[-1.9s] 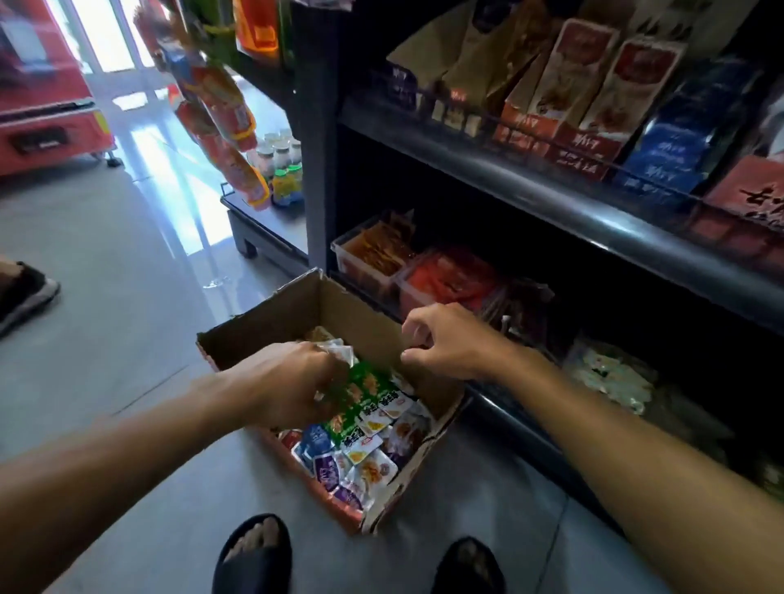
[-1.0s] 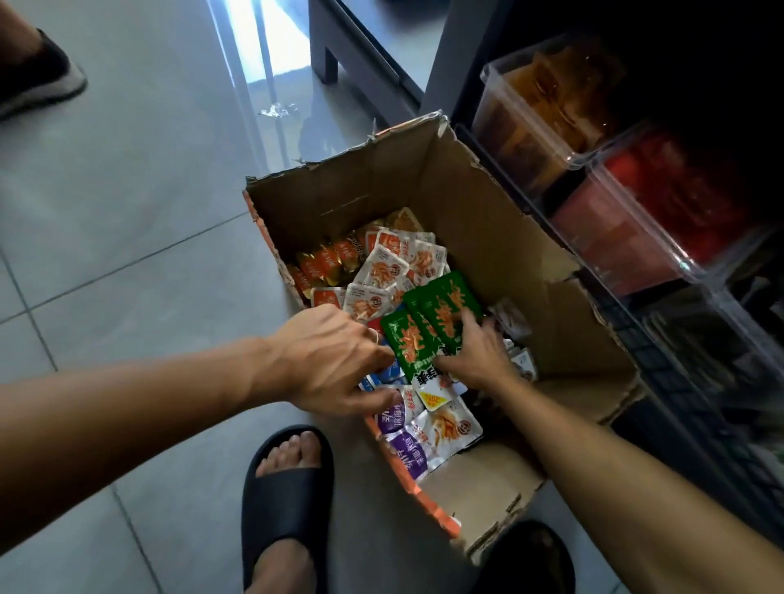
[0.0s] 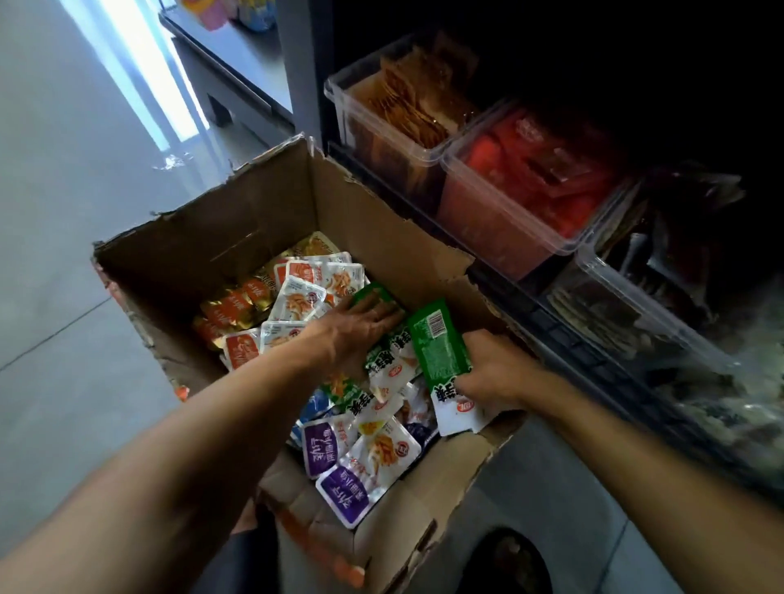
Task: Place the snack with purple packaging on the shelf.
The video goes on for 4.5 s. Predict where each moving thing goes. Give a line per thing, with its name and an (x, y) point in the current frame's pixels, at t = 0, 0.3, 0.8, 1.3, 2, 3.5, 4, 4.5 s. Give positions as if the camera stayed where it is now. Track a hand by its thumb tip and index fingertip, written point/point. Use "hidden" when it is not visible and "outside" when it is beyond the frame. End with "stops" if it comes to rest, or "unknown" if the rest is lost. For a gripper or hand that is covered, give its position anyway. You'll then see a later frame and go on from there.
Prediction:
green konjac snack packet: (446, 365) (437, 371) (453, 353) (446, 360) (562, 337) hidden hidden hidden
green konjac snack packets: (380, 349) (372, 354) (376, 334) (352, 330) (362, 354) hidden hidden hidden
left hand: (372, 389)/(403, 309) (365, 379)/(378, 345) (352, 345)/(351, 338) (360, 366)/(370, 351) (449, 225)/(448, 315) unknown
right hand: (452, 383)/(451, 373) (453, 388)/(450, 373) (464, 372)/(463, 354) (458, 375)/(452, 358) (646, 350)/(567, 290) unknown

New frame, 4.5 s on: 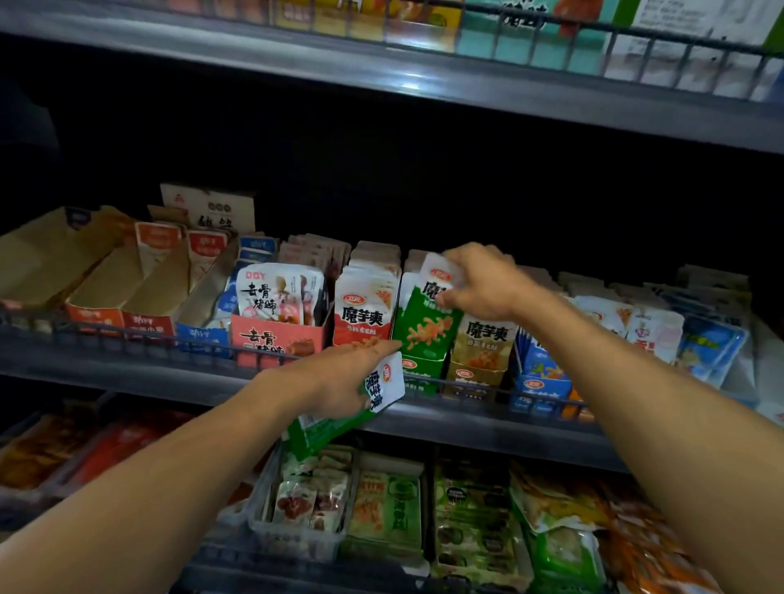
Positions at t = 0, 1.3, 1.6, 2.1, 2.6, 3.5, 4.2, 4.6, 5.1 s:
green konjac snack packets: (349, 413) (388, 412) (384, 439) (414, 411) (441, 292) (419, 312) (419, 322) (395, 337) (395, 337)
left hand: (366, 396)/(404, 334) (376, 434)/(399, 392) (397, 445)/(380, 362) (415, 426)/(408, 404) (394, 379)/(406, 329) (385, 379)/(403, 336) (385, 384)/(402, 336) (340, 423)/(343, 394) outside
right hand: (431, 299)/(433, 272) (401, 377)/(389, 408) (422, 399)/(412, 387) (426, 393)/(428, 372) (448, 273)/(452, 256) (414, 300)/(409, 283) (411, 311)/(425, 277) (360, 339)/(368, 305) (89, 532)/(120, 479)

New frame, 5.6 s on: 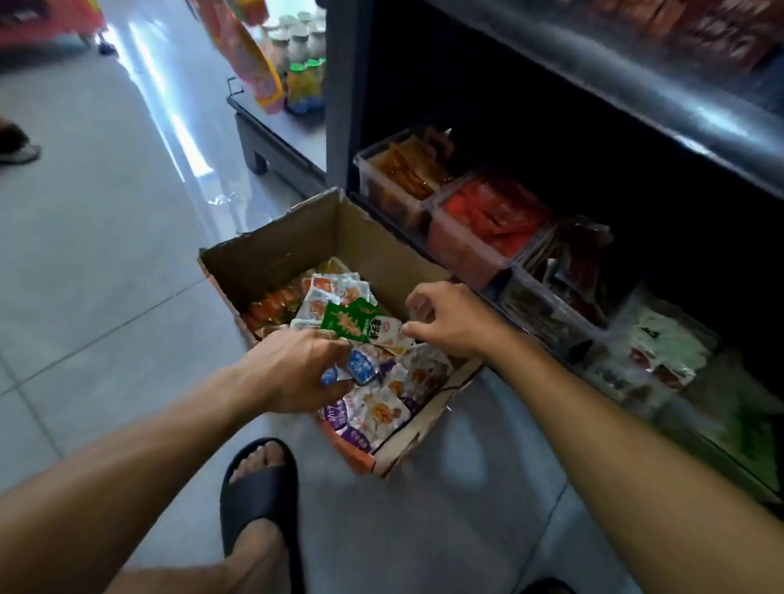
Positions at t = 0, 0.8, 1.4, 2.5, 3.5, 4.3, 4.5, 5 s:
pair of green konjac snack packets: (364, 325) (356, 327) (415, 312) outside hidden outside outside hidden
left hand: (358, 382)/(350, 367) (329, 355)/(295, 361) (337, 337)/(324, 340) outside outside outside outside outside
right hand: (400, 326)/(407, 308) (367, 347)/(380, 328) (421, 328)/(418, 313) outside unknown

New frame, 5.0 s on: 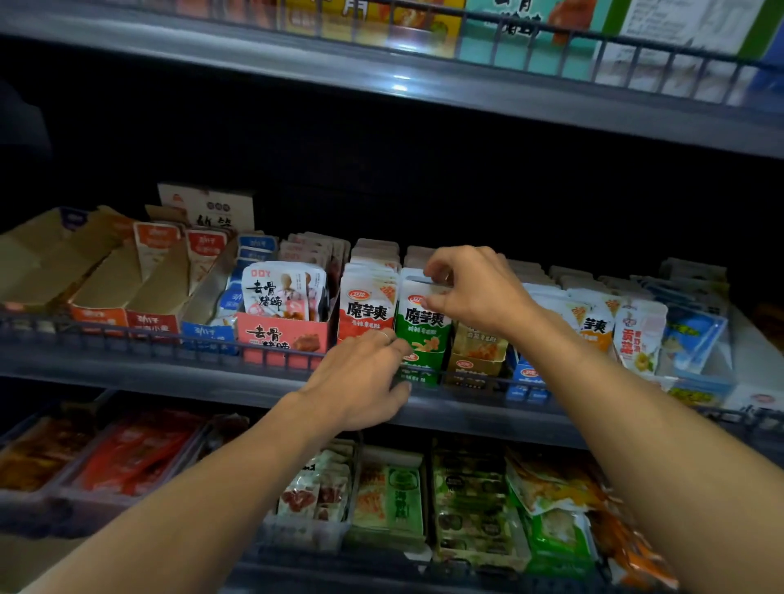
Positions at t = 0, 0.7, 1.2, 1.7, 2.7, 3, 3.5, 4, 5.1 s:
left hand: (413, 377)/(412, 338) outside outside outside outside outside outside outside outside
right hand: (419, 296)/(426, 269) (129, 489)/(156, 435) outside outside outside outside outside outside (18, 385)/(19, 347)

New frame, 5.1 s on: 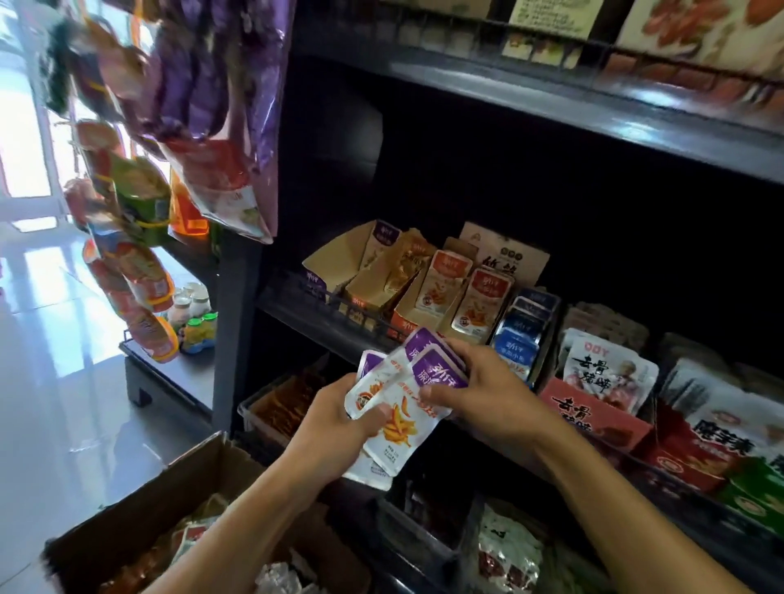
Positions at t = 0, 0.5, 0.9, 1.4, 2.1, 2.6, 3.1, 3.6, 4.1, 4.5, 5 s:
bunch of purple fish snack packets: (410, 402) (372, 245) (363, 219) (363, 232) (369, 249) (355, 227) (326, 242) (326, 242) (326, 242) (315, 248) (319, 235)
purple fish snack packet: (370, 447) (314, 280) (320, 267) (322, 274) (315, 272) (324, 256) (379, 224) (370, 254) (362, 246) (360, 237) (350, 239)
left hand: (391, 404)/(392, 390) (314, 259)/(316, 276) (323, 247)/(324, 264) (333, 255)/(332, 269) (326, 255)/(323, 268) (331, 240)/(334, 253) (332, 284)/(338, 274) (323, 282)/(330, 284) (322, 281)/(328, 283) (324, 278)/(331, 276) (324, 277)/(333, 273)
right hand: (415, 393)/(417, 358) (399, 253)/(402, 244) (382, 225)/(385, 215) (375, 234)/(381, 219) (382, 238)/(385, 225) (365, 211)/(364, 209) (397, 208)/(393, 207) (374, 238)/(380, 229) (358, 238)/(365, 223) (342, 293)/(350, 282) (352, 280)/(348, 280)

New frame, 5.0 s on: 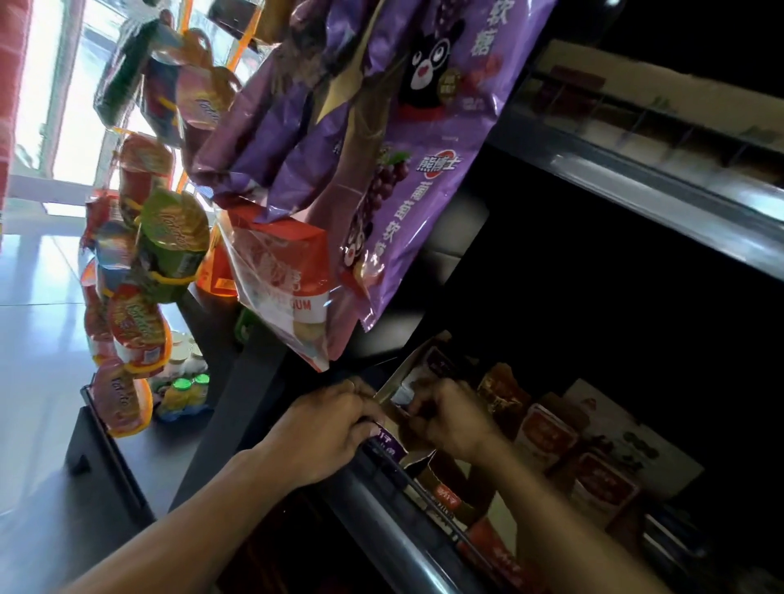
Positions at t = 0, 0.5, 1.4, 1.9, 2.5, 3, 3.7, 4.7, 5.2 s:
purple fish snack packet: (426, 370) (442, 381) (438, 385) (436, 388) (439, 398) (439, 398) hidden hidden hidden
left hand: (379, 420)/(391, 412) (379, 422)/(385, 425) (390, 425)/(398, 427) (392, 430)/(400, 419) (416, 488)/(427, 443) outside outside outside outside
right hand: (410, 420)/(405, 420) (462, 354)/(466, 354) (460, 363)/(461, 359) (454, 368)/(462, 359) (447, 404)/(456, 380) outside outside outside outside

